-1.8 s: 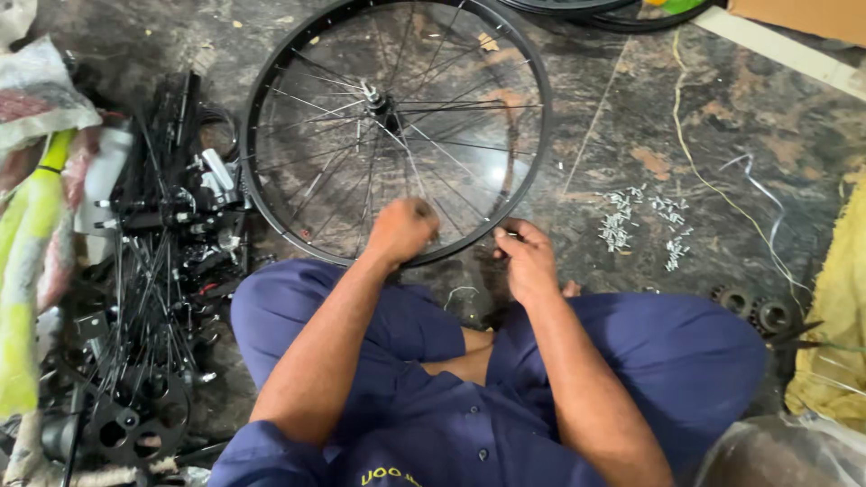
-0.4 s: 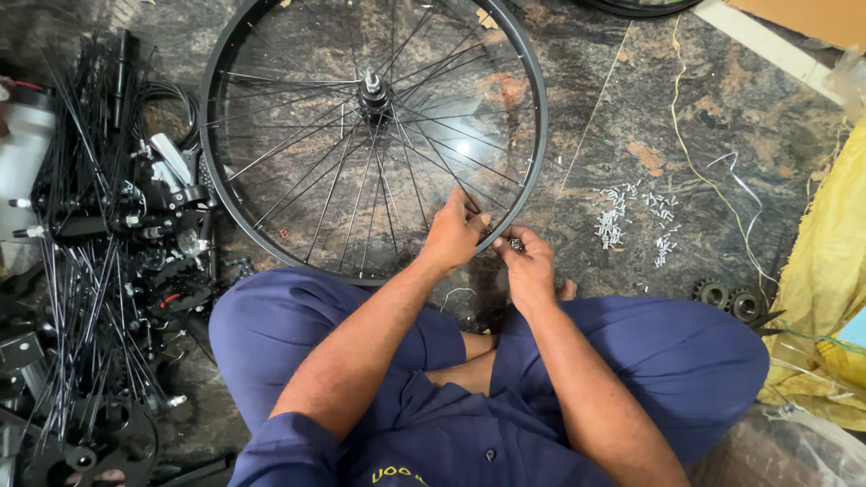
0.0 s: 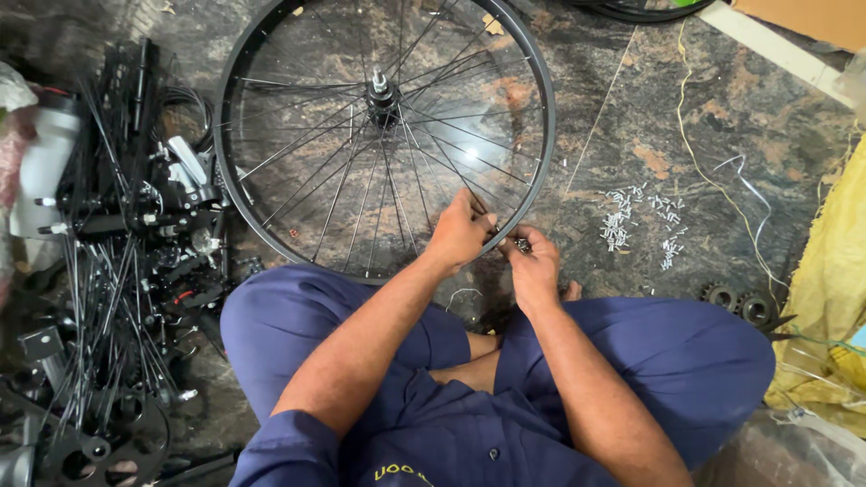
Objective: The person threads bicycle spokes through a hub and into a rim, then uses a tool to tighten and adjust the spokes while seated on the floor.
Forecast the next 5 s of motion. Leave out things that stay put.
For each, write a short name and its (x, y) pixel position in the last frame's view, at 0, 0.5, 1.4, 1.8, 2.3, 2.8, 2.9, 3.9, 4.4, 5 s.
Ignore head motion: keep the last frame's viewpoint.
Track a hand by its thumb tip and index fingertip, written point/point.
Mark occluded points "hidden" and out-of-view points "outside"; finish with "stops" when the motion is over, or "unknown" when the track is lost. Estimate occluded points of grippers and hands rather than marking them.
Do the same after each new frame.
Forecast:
black spoked bicycle wheel: (384, 127) (405, 132) (401, 136) (403, 139) (405, 141) (401, 135) (401, 135) (401, 133) (403, 134) (403, 141)
left hand: (493, 217)/(482, 211) (501, 213)/(497, 199) (505, 233)/(515, 215) (507, 230)/(514, 216) (508, 230)/(517, 213) (506, 229)/(514, 216) (508, 229)/(517, 213) (508, 230)/(504, 220) (514, 225)/(504, 220) (416, 181)/(397, 162)
right hand: (499, 241)/(502, 233) (515, 240)/(517, 227) (511, 239)/(509, 226) (513, 237)/(511, 224) (513, 238)/(512, 224) (511, 236)/(510, 222) (512, 235)/(511, 222) (512, 240)/(513, 221) (517, 236)/(514, 220) (520, 226)/(520, 228)

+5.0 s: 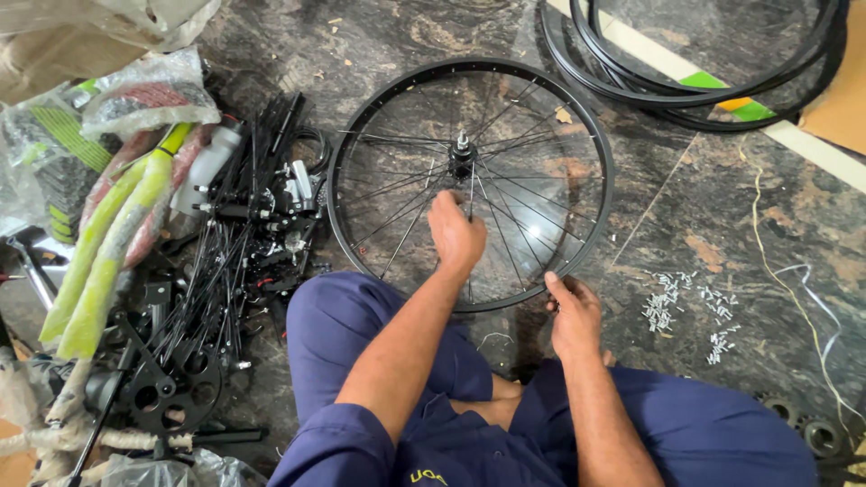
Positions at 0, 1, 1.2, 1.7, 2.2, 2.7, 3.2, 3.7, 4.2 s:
black spoked bicycle wheel: (470, 184) (475, 178) (481, 180) (483, 180) (484, 180) (461, 178) (441, 182) stops
handful of silver spoke nipples: hidden hidden hidden hidden hidden (549, 329) (547, 324) (548, 326) (545, 305)
left hand: (472, 217)/(460, 197) (485, 204)/(477, 203) (469, 235)/(467, 226) (499, 280)/(485, 269) (518, 290)/(510, 282) (518, 272)/(510, 267) (520, 270)/(506, 261) stops
right hand: (553, 276)/(553, 280) (547, 279)/(551, 284) (551, 280)/(556, 285) (554, 279)/(558, 280) (561, 284)/(563, 286) (547, 305)/(549, 299) (549, 303)/(550, 294) (543, 301)/(546, 296) (527, 298)/(530, 291)

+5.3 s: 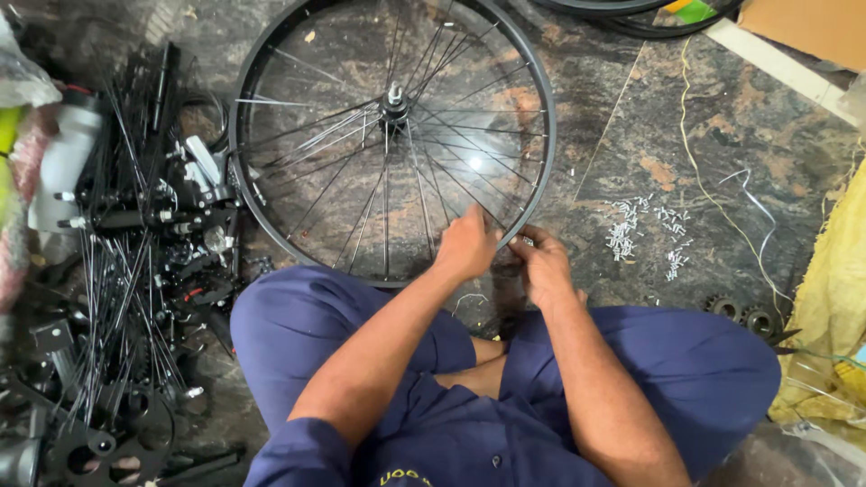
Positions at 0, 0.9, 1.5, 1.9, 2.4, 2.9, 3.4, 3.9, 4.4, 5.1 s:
black spoked bicycle wheel: (392, 133) (405, 131) (404, 134) (406, 135) (407, 131) (406, 122) (410, 122) (415, 128) stops
left hand: (499, 229)/(485, 219) (514, 224)/(514, 212) (515, 226)/(513, 209) (510, 224)/(514, 206) (507, 220)/(514, 200) (506, 219)/(514, 202) (407, 165)/(386, 145) (404, 184)/(387, 178) (413, 217)/(406, 205) (372, 219)/(366, 194)
right hand: (513, 240)/(512, 228) (509, 240)/(509, 230) (508, 245)/(508, 231) (508, 242)/(509, 225) (509, 241)/(510, 224) (514, 234)/(511, 221) (521, 214)/(524, 217) (519, 215)/(528, 218) stops

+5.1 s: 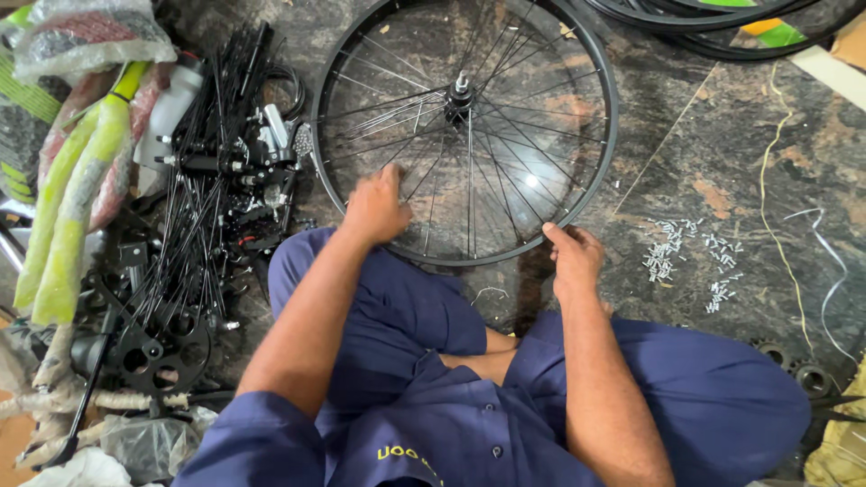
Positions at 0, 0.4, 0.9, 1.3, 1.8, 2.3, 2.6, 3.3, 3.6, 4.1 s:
black spoked bicycle wheel: (465, 122) (457, 121) (455, 122) (459, 115) (453, 119) (449, 119) (431, 114) (420, 112) stops
handful of silver spoke nipples: hidden hidden hidden hidden hidden hidden (550, 256) (526, 260) (525, 276) (522, 274)
left hand: (408, 200)/(406, 175) (514, 210)/(486, 197) (467, 198)/(463, 195) (453, 198)/(446, 183) (489, 202)/(476, 197) (502, 233)/(500, 237) (502, 214)/(499, 218) stops
right hand: (548, 227)/(556, 231) (546, 226)/(552, 230) (544, 224)/(550, 227) (546, 223)/(552, 226) (541, 224)/(547, 228) (550, 217)/(555, 219) (556, 235)/(560, 225) (539, 245)/(526, 239) (523, 253)/(528, 246) (521, 255)/(526, 247)

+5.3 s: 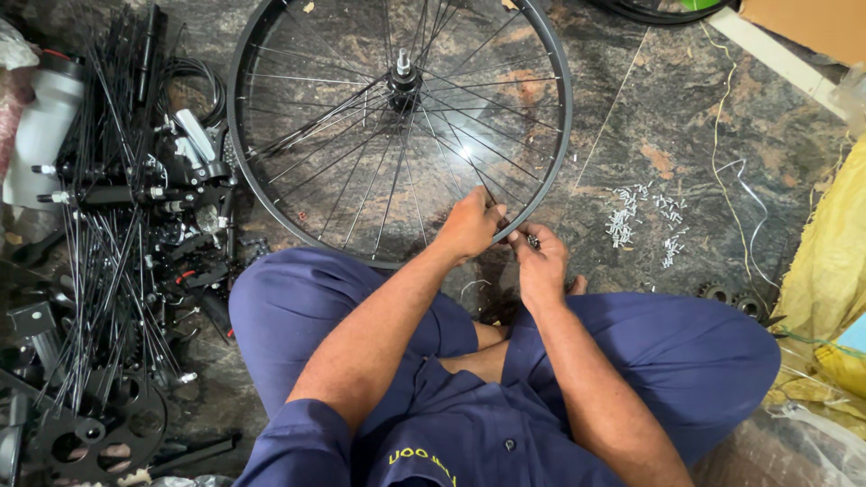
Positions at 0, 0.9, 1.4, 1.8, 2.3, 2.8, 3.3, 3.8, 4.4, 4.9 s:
black spoked bicycle wheel: (399, 106) (404, 103) (406, 118) (411, 119) (418, 109) (419, 112) (417, 118) stops
handful of silver spoke nipples: (533, 242) (534, 231) (533, 231) (537, 227) (535, 235) (538, 228) (540, 226) (542, 227) (539, 223) (528, 221)
left hand: (503, 207)/(490, 210) (508, 211)/(495, 193) (511, 210)/(491, 195) (520, 206)/(493, 191) (524, 210)/(517, 203) (520, 206)/(518, 198) (519, 207)/(522, 192) (528, 206)/(523, 196) (530, 197)/(524, 193) (397, 144)/(395, 139)
right hand: (510, 233)/(511, 229) (513, 224)/(517, 217) (512, 227)/(513, 218) (516, 223)/(518, 211) (537, 203)/(533, 209) (538, 195)/(534, 200) (542, 191)/(538, 200) (547, 191)/(544, 200) (544, 191)/(537, 196) (534, 191)/(522, 203)

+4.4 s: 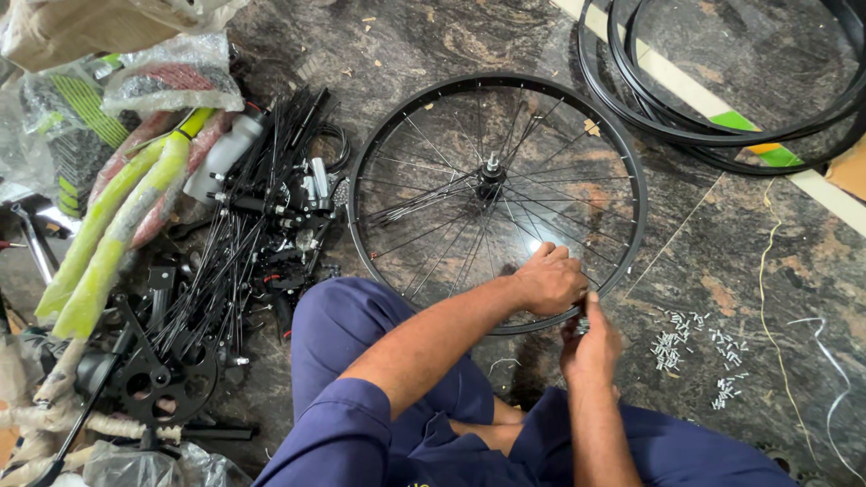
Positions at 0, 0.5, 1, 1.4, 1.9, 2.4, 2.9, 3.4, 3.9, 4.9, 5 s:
black spoked bicycle wheel: (497, 203) (493, 206) (494, 204) (494, 207) (494, 206) (495, 208) (495, 204) (473, 201) (462, 187) stops
handful of silver spoke nipples: (582, 325) (572, 322) hidden hidden hidden hidden hidden (552, 333) (546, 353) (535, 344) (535, 344)
left hand: (578, 297)/(573, 294) (473, 221)/(472, 218) (458, 204)/(462, 197) (461, 216)/(457, 214) (453, 204)/(448, 204) (463, 221)/(459, 217) (521, 303)/(506, 283) (522, 306)/(509, 307) (530, 279)/(519, 280) stops
right hand: (593, 297)/(585, 300) (583, 295)/(571, 304) (577, 295)/(573, 304) (576, 295)/(572, 306) (570, 300)/(571, 310) (568, 302)/(568, 313) (567, 301)/(566, 306) (564, 307)/(554, 312) (551, 326)/(550, 321) (537, 321)/(541, 315) (537, 320)/(541, 314)

